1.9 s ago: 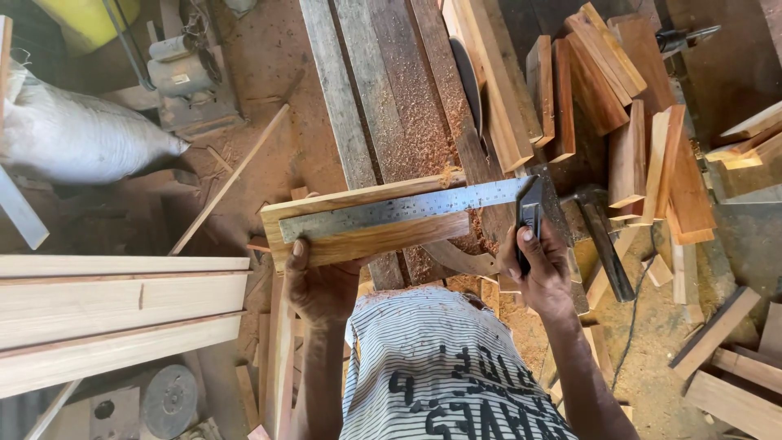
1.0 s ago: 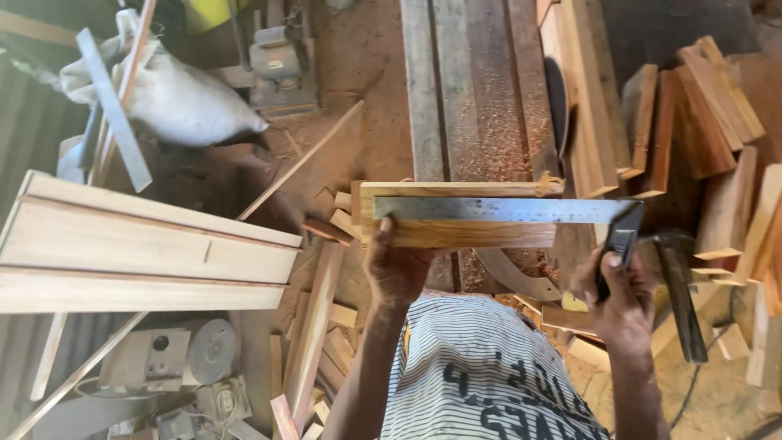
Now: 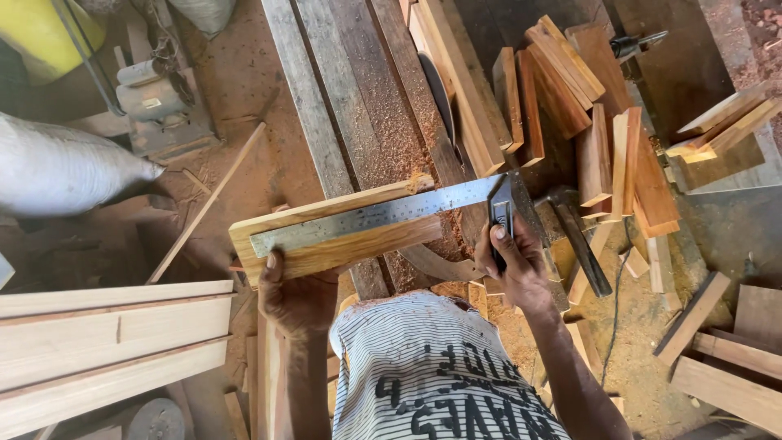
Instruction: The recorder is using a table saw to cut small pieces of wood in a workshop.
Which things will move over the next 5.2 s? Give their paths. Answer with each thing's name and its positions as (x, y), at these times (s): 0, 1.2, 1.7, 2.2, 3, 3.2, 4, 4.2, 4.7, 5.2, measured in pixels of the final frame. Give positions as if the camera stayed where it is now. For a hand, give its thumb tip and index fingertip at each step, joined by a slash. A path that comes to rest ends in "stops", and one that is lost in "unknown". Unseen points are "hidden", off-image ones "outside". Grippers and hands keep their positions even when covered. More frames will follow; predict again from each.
steel try square with black handle: (409, 210) (552, 185) stops
yellowish wooden board: (336, 238) (329, 238) (304, 257) (143, 322) (460, 182) (474, 184) (462, 173) (461, 170) (459, 167) (458, 160)
wooden push stick: (442, 265) (442, 265) (442, 265) (416, 237) (554, 326) (558, 312) (524, 270) (521, 264) (516, 257) (516, 253)
left hand: (270, 263)/(283, 231) (314, 240)/(318, 218) (277, 254)/(302, 232) (146, 318)/(136, 310) (472, 190)/(444, 171) (479, 182)/(457, 169) (465, 174)/(449, 161) (463, 171)/(448, 158) (462, 165)/(448, 152) (464, 159)/(450, 151)
right hand: (497, 229)/(488, 237) (540, 201)/(543, 192) (363, 294)/(394, 287) (408, 289)/(394, 260) (585, 380)/(583, 355) (597, 357)/(586, 330) (556, 315)/(551, 284) (554, 313)/(549, 286) (549, 305)/(543, 281) (546, 299)/(540, 272)

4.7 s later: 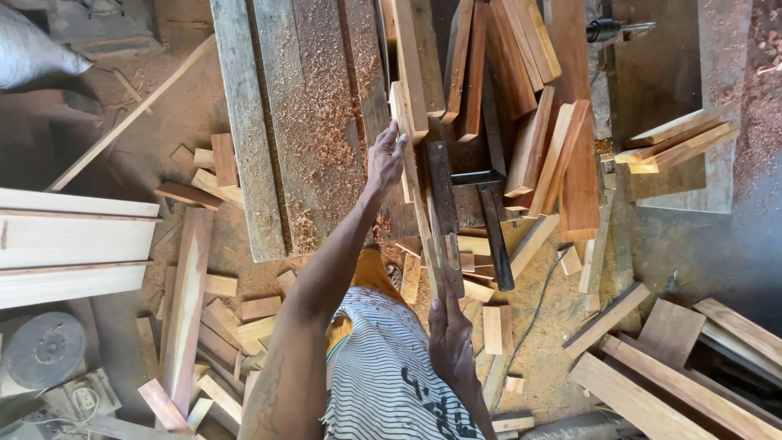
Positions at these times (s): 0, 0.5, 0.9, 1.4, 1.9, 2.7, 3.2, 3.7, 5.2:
yellowish wooden board: (402, 137) (401, 129) (401, 125) (397, 111) (400, 108) (412, 136) (401, 133) (397, 129) (386, 112)
wooden push stick: (428, 244) (427, 241) (425, 237) (422, 225) (424, 222) (428, 233) (429, 217) (427, 208) (422, 197)
reddish-brown wooden board: (474, 71) (474, 71) (474, 71) (474, 71) (474, 71) (544, 11) (323, 23) (275, 73) (265, 172)
left hand: (404, 135)/(395, 118) (406, 130)/(396, 118) (405, 125)/(397, 117) (401, 130)/(398, 123) (399, 111)/(396, 95) (528, 1)/outside outside outside (288, 194)/(266, 185)
right hand: (437, 301)/(442, 274) (434, 294)/(441, 265) (433, 288)/(439, 261) (428, 277)/(434, 249) (426, 266)/(433, 238) (428, 269)/(434, 241) (436, 256)/(444, 232) (435, 247)/(443, 230) (425, 240)/(438, 217)

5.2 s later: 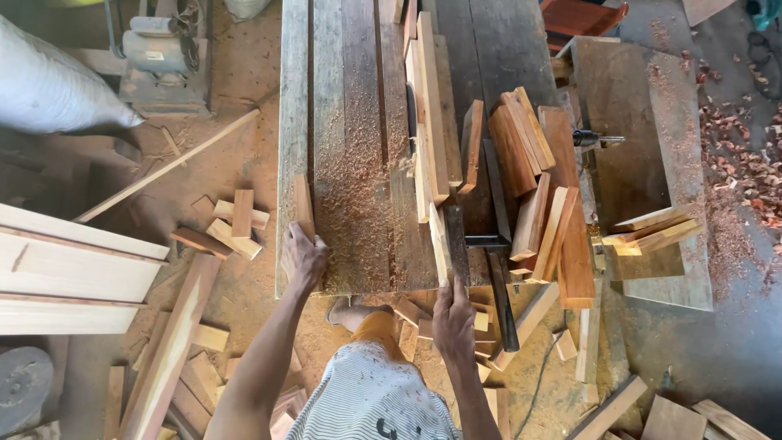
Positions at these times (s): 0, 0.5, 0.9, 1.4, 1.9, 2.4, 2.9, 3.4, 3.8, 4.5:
yellowish wooden board: (422, 175) (421, 173) (422, 169) (421, 165) (419, 161) (417, 157) (416, 154) (413, 150) (413, 146) (413, 140)
wooden push stick: (441, 248) (441, 245) (441, 241) (440, 237) (440, 232) (439, 229) (439, 223) (436, 217) (436, 213) (435, 207)
right hand: (446, 282)/(454, 267) (446, 280)/(456, 267) (446, 275)/(455, 265) (446, 271)/(457, 260) (445, 266)/(456, 256) (444, 259)/(454, 250) (444, 252)/(455, 244) (442, 244)/(448, 233) (442, 240)/(448, 229) (443, 231)/(447, 220)

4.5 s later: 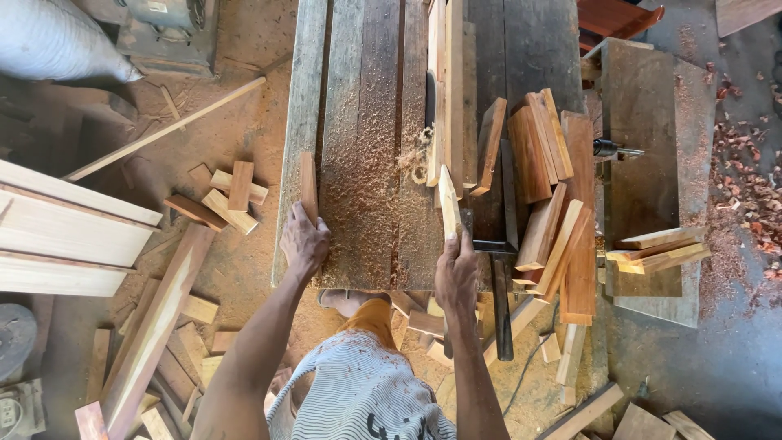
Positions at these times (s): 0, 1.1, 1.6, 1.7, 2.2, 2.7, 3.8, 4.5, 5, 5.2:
yellowish wooden board: (435, 136) (435, 129) (436, 127) (436, 127) (435, 124) (434, 119) (433, 107) (433, 95) (430, 85) (431, 84)
wooden push stick: (450, 209) (452, 198) (452, 195) (451, 194) (451, 191) (450, 186) (450, 173) (450, 162) (450, 152) (450, 152)
reddish-brown wooden board: (308, 192) (309, 194) (310, 195) (310, 195) (309, 195) (309, 197) (310, 196) (327, 198) (374, 205) (365, 292)
left hand: (319, 220)/(302, 208) (320, 220)/(301, 207) (319, 221)/(302, 209) (319, 221)/(302, 208) (320, 221)/(303, 209) (320, 223)/(304, 212) (320, 224)/(302, 211) (324, 224)/(319, 210) (359, 217)/(378, 193) (354, 299)/(382, 282)
right hand: (456, 237)/(460, 224) (458, 225)/(463, 216) (459, 221)/(460, 210) (458, 219)/(458, 211) (457, 215)/(458, 204) (456, 208)/(461, 199) (456, 193)/(460, 189) (459, 178)/(462, 175) (461, 169)/(454, 171) (461, 170)/(459, 164)

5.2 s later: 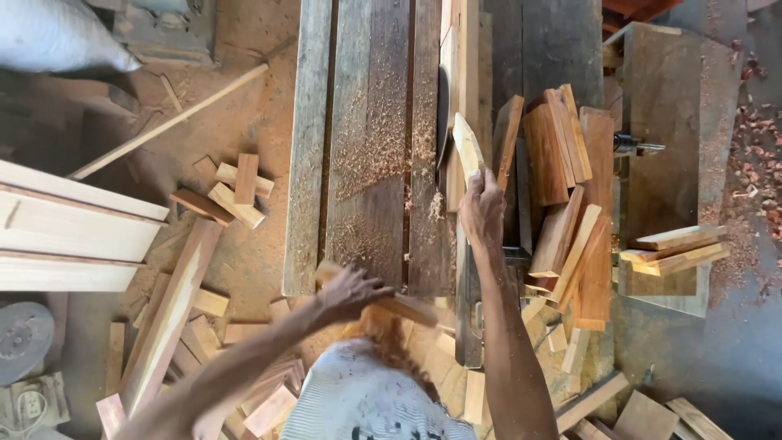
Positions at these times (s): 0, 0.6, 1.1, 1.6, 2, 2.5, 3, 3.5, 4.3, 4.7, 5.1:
yellowish wooden board: (450, 81) (457, 59) (474, 77) stops
wooden push stick: (468, 152) (479, 132) (463, 254) (487, 376) (488, 373) (477, 363) (483, 352) (464, 337) (463, 322) (464, 313) (465, 308)
reddish-brown wooden board: (379, 296) (373, 292) (402, 250) (429, 232) (445, 230) (446, 232) (447, 230) (444, 220) (443, 210) (444, 202) (445, 198)
left hand: (368, 303)/(396, 286) (368, 288)/(376, 286) (406, 290)/(386, 258) (420, 237)/(417, 225) (451, 240)/(428, 218) (456, 239)/(435, 211) (458, 243)/(438, 207) (447, 226)/(438, 199) (450, 215)/(438, 187) (450, 210)/(438, 185) (449, 199)/(441, 186)
right hand: (480, 172)/(478, 164) (489, 145)/(487, 140) (472, 300)/(474, 271) (501, 420)/(500, 391) (504, 424)/(501, 397) (492, 418)/(490, 386) (495, 417)/(497, 385) (472, 393)/(474, 365) (467, 379)/(471, 353) (468, 370)/(471, 347) (468, 364)/(471, 338)

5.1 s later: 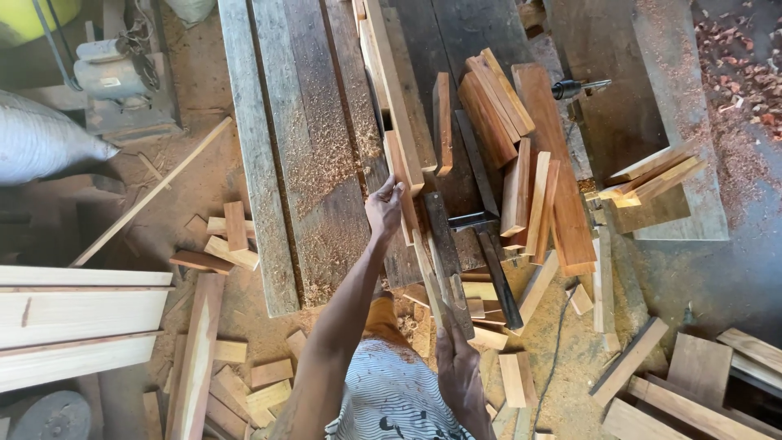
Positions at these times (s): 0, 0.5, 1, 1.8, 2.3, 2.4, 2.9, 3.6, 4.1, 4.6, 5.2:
wooden push stick: (430, 279) (425, 269) (425, 270) (428, 260) (422, 250) (426, 248) (428, 253) (431, 236) (436, 238) (418, 235) (418, 234)
reddish-brown wooden board: (398, 185) (396, 173) (393, 172) (391, 165) (397, 152) (398, 151) (412, 143) (411, 132) (413, 154) (391, 156) (388, 155)
brown wooden board: (442, 122) (442, 122) (442, 122) (442, 122) (442, 122) (442, 122) (442, 122) (462, 107) (327, 193) (285, 239) (280, 237)
left hand: (401, 184)/(393, 175) (400, 197)/(392, 184) (399, 193)/(388, 181) (396, 197)/(386, 187) (398, 186)/(387, 177) (396, 186)/(388, 178) (431, 148)/(425, 129) (453, 112)/(452, 106) (321, 198)/(323, 187) (304, 257)/(284, 247) (300, 254)/(284, 252)
right hand: (442, 331)/(446, 307) (439, 321)/(444, 303) (436, 318)/(440, 301) (430, 304)/(436, 279) (427, 294)/(433, 275) (429, 291)/(435, 270) (429, 291)/(436, 270) (437, 285)/(440, 263) (445, 272)/(446, 251) (430, 270)/(434, 256) (428, 267)/(433, 253)

